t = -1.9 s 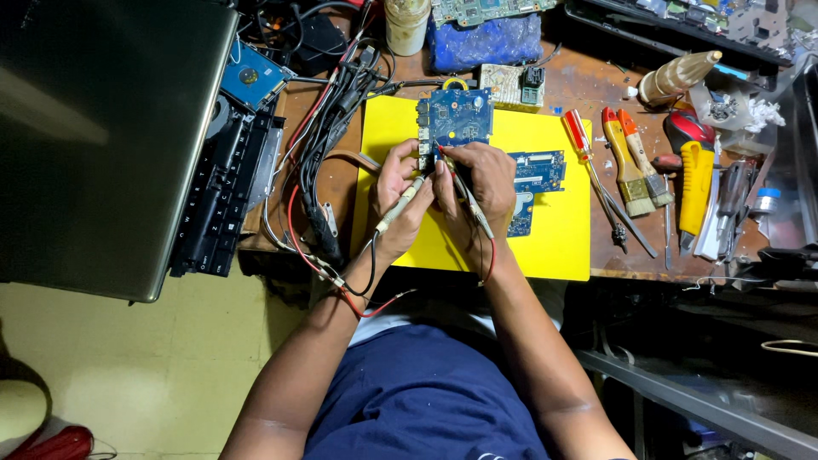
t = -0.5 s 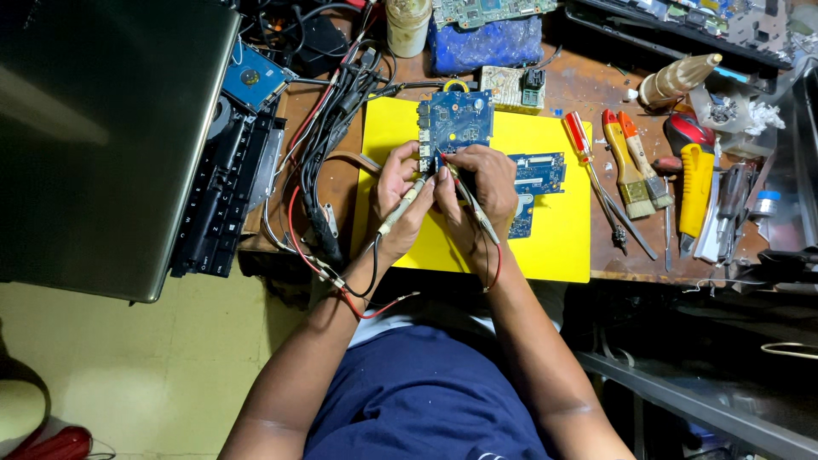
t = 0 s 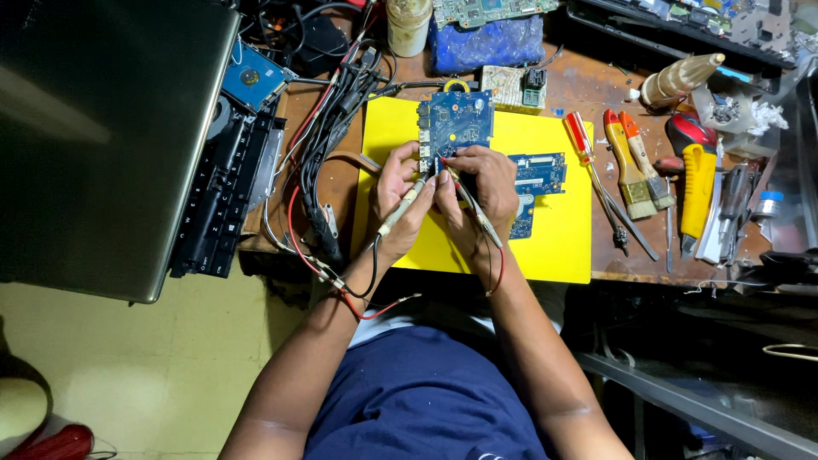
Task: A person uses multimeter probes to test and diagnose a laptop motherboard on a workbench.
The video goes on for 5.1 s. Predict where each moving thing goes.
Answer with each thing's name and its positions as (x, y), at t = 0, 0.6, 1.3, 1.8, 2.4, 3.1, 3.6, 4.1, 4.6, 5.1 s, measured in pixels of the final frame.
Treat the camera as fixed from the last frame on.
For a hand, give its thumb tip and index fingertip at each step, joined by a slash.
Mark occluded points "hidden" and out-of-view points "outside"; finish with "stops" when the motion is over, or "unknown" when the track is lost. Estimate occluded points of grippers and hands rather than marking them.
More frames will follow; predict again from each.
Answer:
multimeter probe with red lead: (476, 208) (470, 198) (468, 195) (488, 199) (515, 191) (506, 193) stops
right hand: (446, 171)/(450, 165) (446, 162)/(449, 150) (443, 156)/(446, 141) (466, 161)/(466, 149) (493, 153)/(502, 146) (480, 157)/(486, 151) stops

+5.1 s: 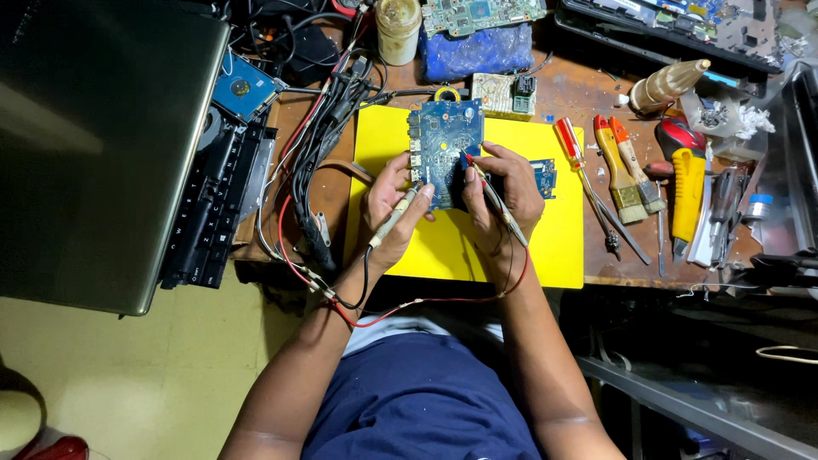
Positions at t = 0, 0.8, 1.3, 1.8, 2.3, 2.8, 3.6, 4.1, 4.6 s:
multimeter probe with red lead: (500, 204) (499, 204) (496, 200) (497, 201) (497, 201) (496, 200) (550, 230) (515, 229) (504, 222)
right hand: (474, 168)/(478, 162) (472, 169)/(476, 164) (467, 163)/(473, 157) (467, 165)/(474, 157) (467, 164)/(473, 156) (467, 164)/(473, 157) (530, 189)/(537, 181) (490, 193)/(496, 190) (477, 188)/(483, 177)

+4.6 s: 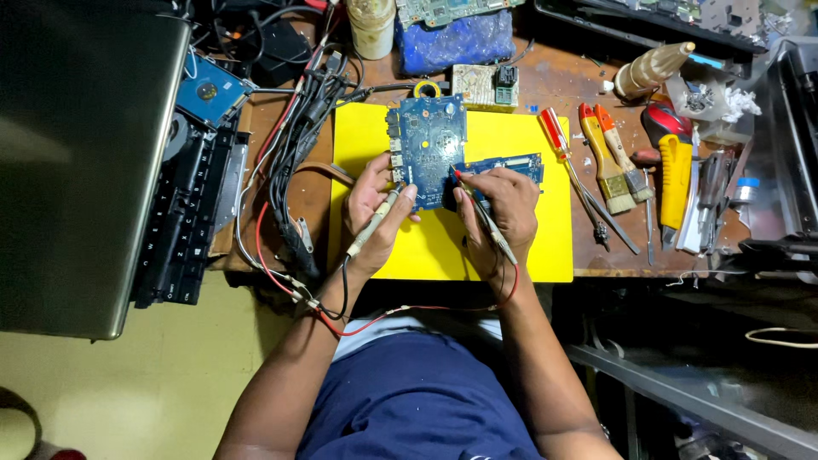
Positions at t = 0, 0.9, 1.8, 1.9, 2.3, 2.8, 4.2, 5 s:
multimeter probe with black lead: (374, 221) (375, 222) (375, 223) (375, 223) (375, 222) (374, 221) (335, 209) (334, 208)
multimeter probe with red lead: (488, 221) (487, 221) (490, 221) (490, 221) (489, 220) (489, 219) (553, 217) (552, 218)
left hand: (414, 191)/(396, 154) (413, 191)/(399, 154) (414, 191)/(399, 152) (414, 191)/(399, 152) (413, 191)/(398, 153) (413, 191)/(398, 153) (384, 176)/(376, 150) (382, 177)/(378, 151)
right hand: (459, 187)/(464, 176) (460, 186)/(464, 176) (462, 187)/(466, 176) (461, 187)/(466, 178) (462, 187)/(466, 178) (461, 189)/(465, 178) (538, 176)/(552, 159) (535, 177)/(549, 161)

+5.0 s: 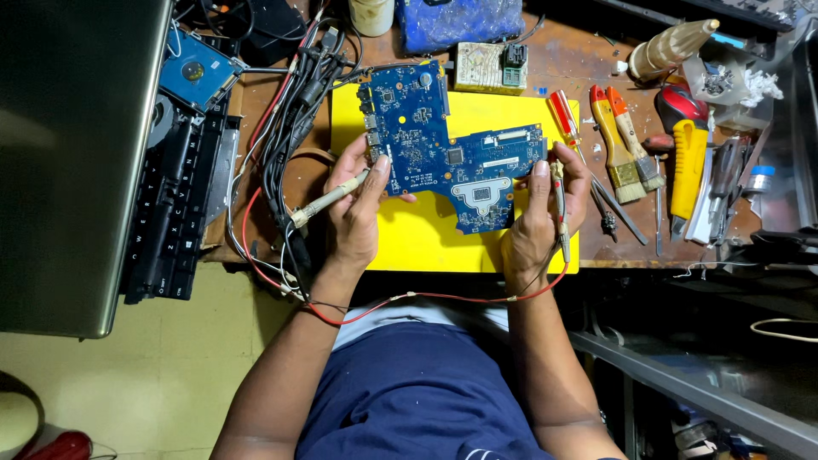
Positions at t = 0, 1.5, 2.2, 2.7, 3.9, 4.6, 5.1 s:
blue laptop motherboard: (447, 153) (471, 169) (476, 152) (474, 151) stops
multimeter probe with black lead: (332, 197) (324, 211) (334, 196) (329, 197) stops
multimeter probe with red lead: (561, 208) (584, 224) (574, 206) (578, 209) (576, 212) (573, 208) (567, 201)
left hand: (383, 164)/(378, 136) (375, 179)/(407, 142) (388, 179)/(396, 141) (378, 170)/(391, 130) (377, 173)/(391, 135) (378, 173)/(394, 136) (385, 175)/(402, 139)
right hand: (545, 166)/(560, 148) (583, 180)/(599, 158) (542, 174)/(579, 151) (536, 178)/(583, 150) (535, 180)/(578, 156) (534, 181)/(571, 153) (528, 182)/(558, 153)

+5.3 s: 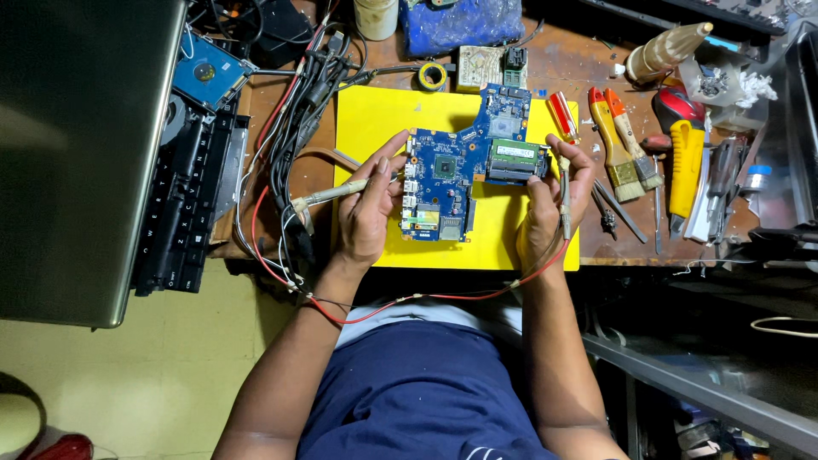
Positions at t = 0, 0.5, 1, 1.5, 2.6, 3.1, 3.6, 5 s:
multimeter probe with black lead: (332, 193) (350, 201) (356, 210) (355, 219) (369, 193) (385, 204) (392, 205) (394, 151)
multimeter probe with red lead: (565, 195) (558, 194) (547, 191) (551, 206) (479, 212) (462, 209) (460, 210) (465, 160)
left hand: (386, 166)/(405, 132) (393, 170)/(404, 131) (390, 172)/(405, 140) (382, 172)/(400, 163) (395, 182)/(398, 172) (407, 187)/(408, 181) (407, 188)/(409, 184) (414, 140)/(416, 134)
right hand: (526, 179)/(557, 149) (527, 180)/(556, 152) (524, 173)/(545, 147) (559, 183)/(542, 149) (442, 189)/(445, 183) (427, 191)/(432, 183) (425, 192)/(427, 186) (437, 138)/(440, 135)

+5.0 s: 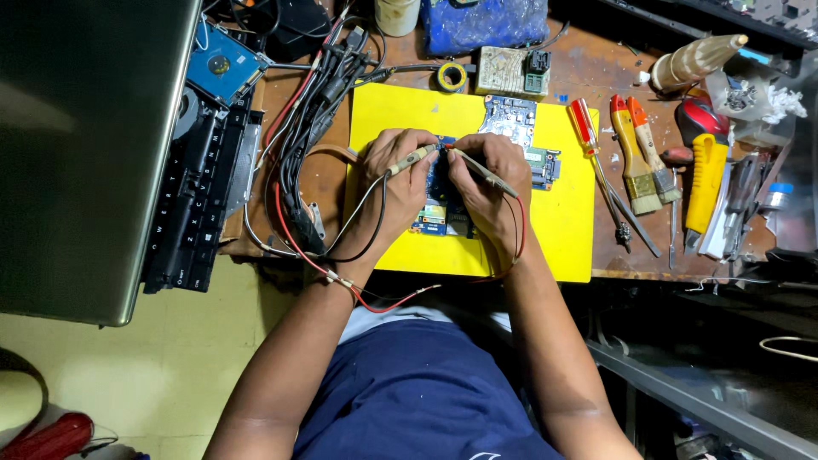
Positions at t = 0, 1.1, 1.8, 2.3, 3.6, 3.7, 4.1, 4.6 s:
multimeter probe with black lead: (412, 158) (408, 158) (399, 151) (406, 151) (396, 138) (395, 137) (399, 138) (404, 137)
left hand: (433, 149)/(435, 142) (431, 145)/(435, 140) (420, 136)/(427, 134) stops

